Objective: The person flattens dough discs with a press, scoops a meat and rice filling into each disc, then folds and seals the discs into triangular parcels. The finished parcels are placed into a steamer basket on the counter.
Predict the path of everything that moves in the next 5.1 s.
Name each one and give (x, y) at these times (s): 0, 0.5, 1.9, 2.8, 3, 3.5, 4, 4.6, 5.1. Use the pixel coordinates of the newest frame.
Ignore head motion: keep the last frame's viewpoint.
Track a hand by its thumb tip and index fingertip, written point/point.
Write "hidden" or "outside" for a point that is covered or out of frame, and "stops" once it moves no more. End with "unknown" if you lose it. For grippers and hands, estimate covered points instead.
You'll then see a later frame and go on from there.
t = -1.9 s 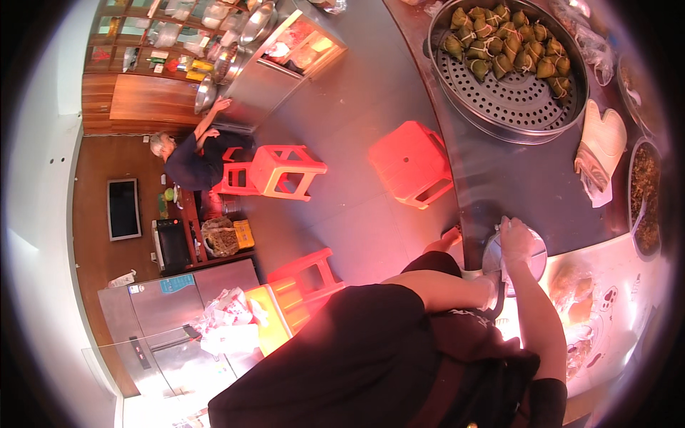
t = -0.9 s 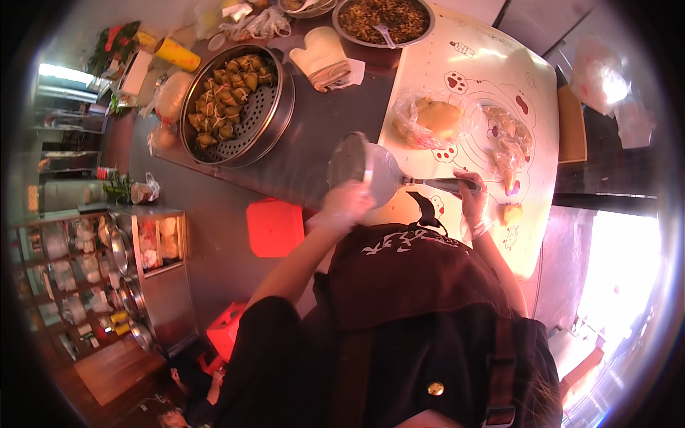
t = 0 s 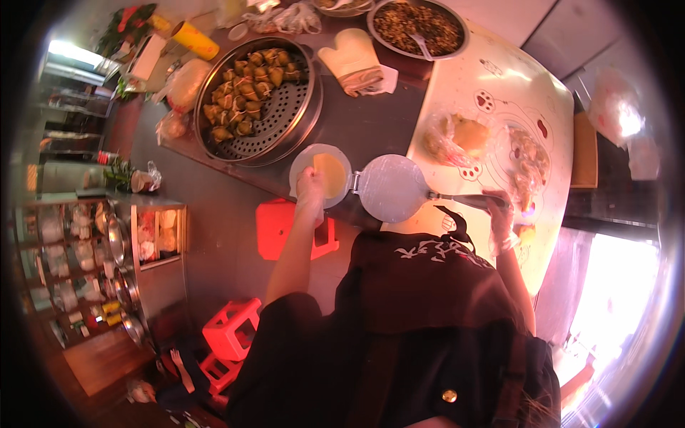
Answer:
yellow dough disc: (330, 174) (388, 187) hidden hidden hidden (375, 165) (360, 161) (397, 180) (398, 192)
left hand: (322, 171)/(323, 175) (361, 192)/(359, 193) (426, 231)/(428, 223) (417, 218)/(418, 210) (417, 218)/(418, 213) (330, 201)/(327, 202) (348, 156)/(337, 141) (375, 163)/(378, 160) (303, 187)/(296, 187)
right hand: (487, 200)/(487, 193) (487, 197)/(487, 191) (368, 188)/(373, 176) (411, 188)/(414, 183) (478, 191)/(479, 191) (484, 204)/(485, 201) (489, 201)/(490, 199) (491, 199)/(488, 196) (490, 194)/(488, 192)

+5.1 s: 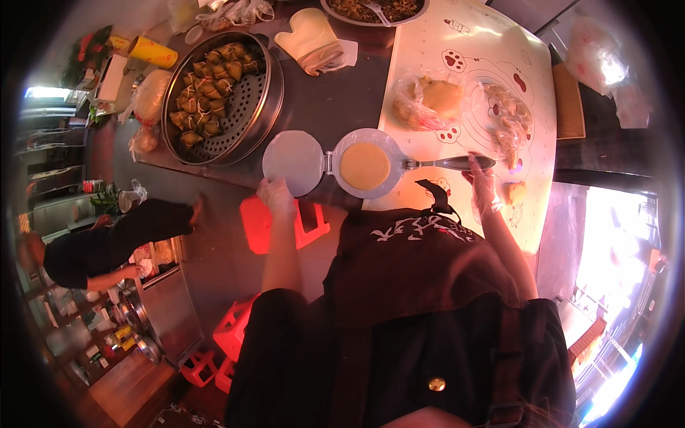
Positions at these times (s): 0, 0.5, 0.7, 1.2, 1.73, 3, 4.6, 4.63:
metal dough press: (348, 165) (345, 164) (363, 166) (372, 159) (373, 160) (353, 166) (352, 157) (352, 157)
yellow dough disc: (365, 166) (365, 166) (365, 166) hidden hidden (312, 148) (369, 190) (369, 192)
left hand: (279, 176)/(272, 177) (262, 168)/(266, 177) (350, 174)/(344, 180) (395, 195)/(391, 176) (395, 198)/(393, 180) (273, 168)/(273, 163) (340, 173)/(347, 169) (338, 174)/(346, 170)
right hand: (472, 155)/(469, 153) (440, 166)/(448, 161) (414, 173)/(426, 162) (339, 171)/(345, 156) (343, 168)/(347, 156) (335, 144)/(337, 128) (404, 186)/(372, 173) (402, 183)/(371, 167)

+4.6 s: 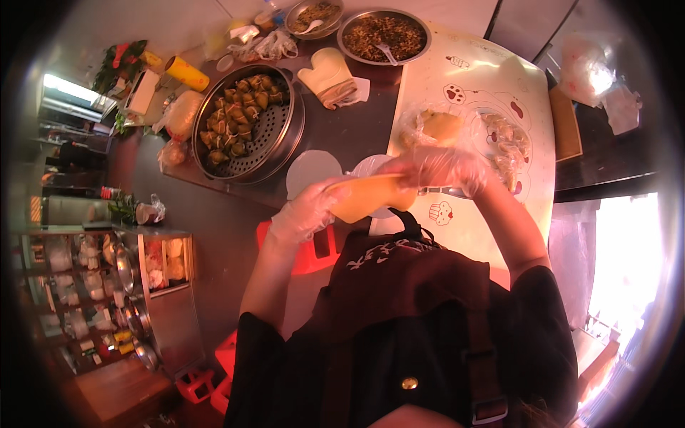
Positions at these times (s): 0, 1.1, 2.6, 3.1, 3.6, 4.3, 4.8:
metal dough press: (359, 171) (358, 187) (383, 192) (377, 188) (376, 188) (349, 183) (367, 191)
yellow dough disc: (370, 196) (381, 185) hidden hidden hidden (372, 178) (346, 173)
left hand: (345, 183)/(354, 184) (305, 193)/(291, 193) (393, 233)/(393, 230) (396, 230)/(391, 224) (393, 219)/(390, 218) (288, 186)/(294, 184) (328, 167)/(322, 148)
right hand: (399, 191)/(374, 179) (433, 186)/(436, 170) (346, 189)/(353, 181) (428, 192)/(431, 188) (468, 205)/(469, 205) (383, 176)/(397, 172) (346, 168)/(347, 158)

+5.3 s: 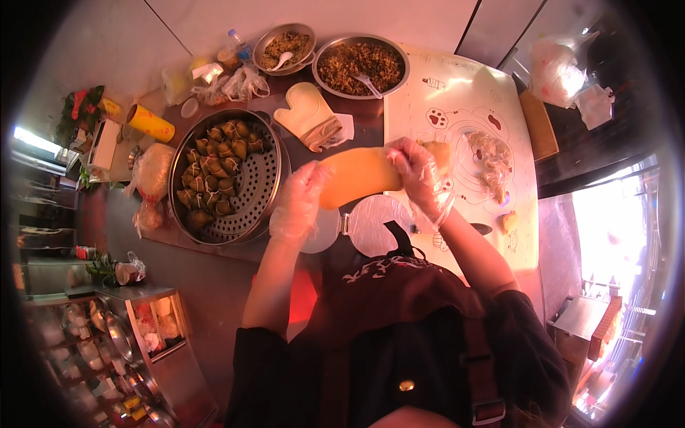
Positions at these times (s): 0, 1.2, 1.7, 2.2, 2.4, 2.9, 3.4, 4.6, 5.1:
yellow dough disc: (360, 175) (334, 193) (329, 160) (321, 153) (310, 135) (334, 64) (351, 58) (340, 69) (315, 88)
metal serving spoon: (367, 83) (363, 77) (358, 62) (360, 75) (365, 67) (368, 47) (360, 48) (356, 52) (364, 77)
left hand: (326, 169)/(330, 171) (322, 180)/(337, 179) (302, 155)/(326, 144) (296, 145)/(317, 139) (294, 127)/(306, 126) (315, 50)/(332, 47) (331, 50)/(343, 44) (323, 60)/(335, 54) (298, 81)/(309, 74)
right hand: (388, 154)/(385, 153) (377, 92)/(374, 88) (379, 74)/(376, 73) (359, 75)/(362, 85) (369, 71)/(370, 80) (379, 53)/(374, 60) (380, 65)/(373, 52) (373, 74)/(368, 61) (371, 80)/(370, 84)

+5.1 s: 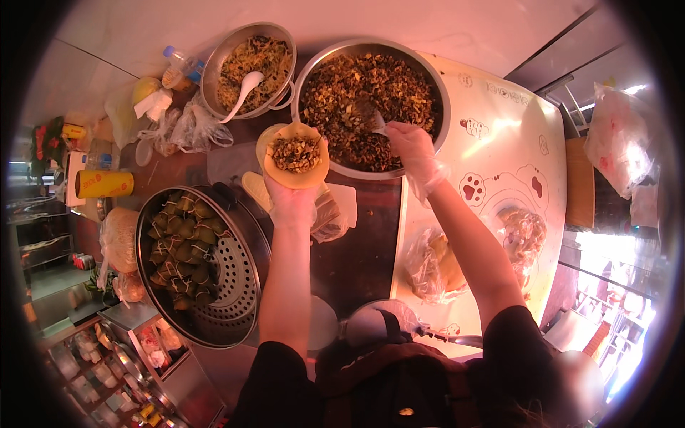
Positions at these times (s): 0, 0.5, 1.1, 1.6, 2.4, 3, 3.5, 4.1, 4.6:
yellow dough disc: (295, 155) (335, 134) (348, 126) (328, 132) (329, 131) (364, 218) (337, 295) (394, 413) outside
metal serving spoon: (376, 122) (389, 108) (385, 114) (397, 111) (424, 95) (399, 133) stops
left hand: (268, 143)/(285, 130) (304, 115)/(323, 103) (320, 105)/(335, 91) (296, 117)/(311, 105) (297, 119)/(313, 103) (312, 198)/(348, 168) (275, 275)/(316, 233) (347, 391)/(402, 375) (328, 425)/(373, 413)
right hand: (388, 130)/(385, 130) (410, 139)/(407, 116) (400, 159)/(396, 133) (417, 147)/(412, 131) (439, 123)/(426, 114) (412, 208)/(415, 194) (414, 185)/(403, 144) outside/(411, 383) outside

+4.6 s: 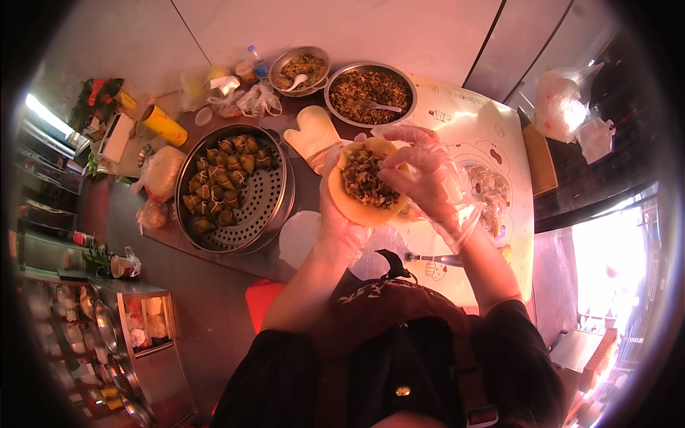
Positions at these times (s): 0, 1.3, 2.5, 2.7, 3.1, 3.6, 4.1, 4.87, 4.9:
yellow dough disc: (369, 181) (386, 164) (382, 223) (386, 227) (372, 233) (377, 242) (388, 244) (377, 237) (373, 237)
left hand: (336, 151)/(365, 141) (333, 145)/(388, 132) (376, 253)/(360, 195) (375, 259)/(360, 198) (376, 260)/(363, 207) (368, 267)/(351, 209) (368, 268)/(355, 209) (366, 264)/(349, 205) (366, 264)/(348, 206)
right hand: (384, 174)/(386, 166) (417, 152)/(409, 146) (394, 250)/(397, 174) (411, 246)/(414, 197) (406, 238)/(411, 222) (408, 255)/(427, 206) (415, 268)/(425, 234) (425, 237)/(424, 207) (419, 240)/(419, 207)

